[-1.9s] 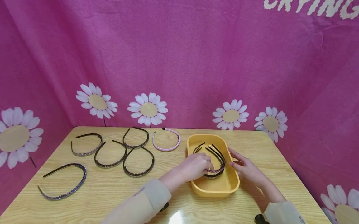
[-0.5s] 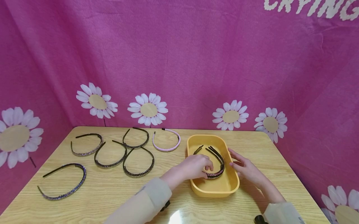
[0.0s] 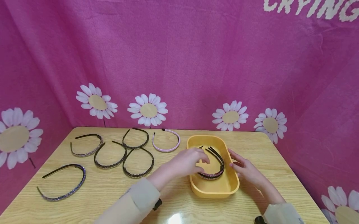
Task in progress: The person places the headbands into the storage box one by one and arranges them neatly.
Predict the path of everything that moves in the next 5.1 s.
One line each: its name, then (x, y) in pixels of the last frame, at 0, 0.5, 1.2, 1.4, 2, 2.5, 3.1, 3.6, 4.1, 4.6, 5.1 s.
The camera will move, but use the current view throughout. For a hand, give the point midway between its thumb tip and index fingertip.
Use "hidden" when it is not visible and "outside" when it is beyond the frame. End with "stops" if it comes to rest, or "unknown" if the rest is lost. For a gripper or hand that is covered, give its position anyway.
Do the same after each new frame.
black rhinestone headband: (138, 176) (138, 176) (138, 176) (138, 176) (138, 176) (140, 176) (141, 175) (140, 166) (144, 159) (153, 150) (164, 146)
left hand: (207, 165) (198, 154) (166, 155) (158, 158) (147, 164) (146, 168) (147, 171) (147, 164) (148, 157) (153, 147) (165, 139)

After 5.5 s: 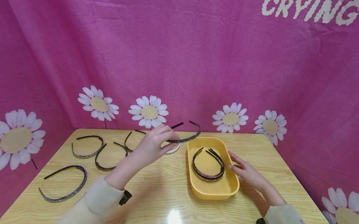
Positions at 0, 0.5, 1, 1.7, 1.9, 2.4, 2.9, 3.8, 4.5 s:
black rhinestone headband: (183, 141) (202, 149) (209, 160) (211, 170) (212, 172) stops
left hand: (180, 141) (198, 150) (207, 159) (209, 168) (209, 170) (209, 173) (209, 173) (206, 170) (207, 169)

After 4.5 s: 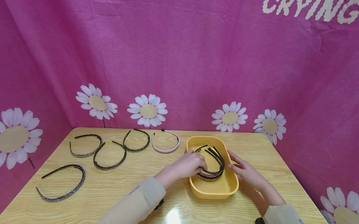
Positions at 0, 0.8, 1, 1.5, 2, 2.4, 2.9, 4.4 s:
left hand: (206, 168) (206, 169) (206, 169) (206, 172) (206, 166) (200, 155) (180, 143) (124, 162)

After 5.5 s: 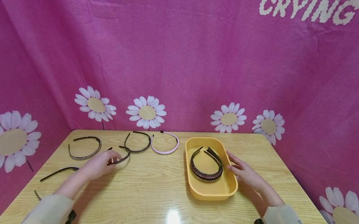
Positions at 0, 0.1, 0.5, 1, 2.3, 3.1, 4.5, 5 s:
dark gray rhinestone headband: (115, 163) (116, 161) (119, 153) (128, 147) (170, 135) (203, 146) (211, 169) (212, 172)
left hand: (124, 160) (124, 158) (125, 152) (131, 146) (171, 136) (201, 146) (212, 167) (212, 169)

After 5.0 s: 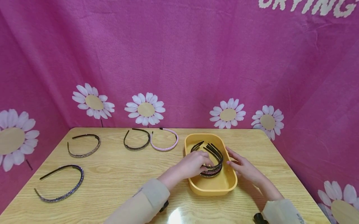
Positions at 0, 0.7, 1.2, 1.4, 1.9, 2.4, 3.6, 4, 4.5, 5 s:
blue rhinestone headband: (75, 190) (75, 190) (75, 190) (75, 190) (75, 190) (75, 190) (75, 190) (75, 190) (79, 184) (80, 181)
left hand: (211, 166) (211, 168) (209, 166) (205, 164) (191, 161) (162, 155) (97, 165) (90, 173) (89, 176) (88, 177)

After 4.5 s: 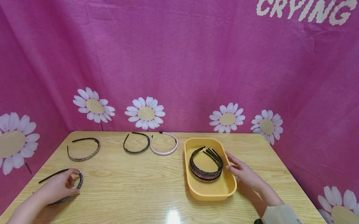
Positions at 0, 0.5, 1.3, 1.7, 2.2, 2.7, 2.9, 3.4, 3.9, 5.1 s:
blue rhinestone headband: (80, 185) (81, 182) (80, 172) (87, 166) (101, 158) (107, 150) (111, 145) (117, 134) (126, 125) (178, 133)
left hand: (88, 180) (87, 181) (87, 171) (91, 165) (100, 156) (108, 149) (110, 145) (116, 136) (125, 129) (172, 133)

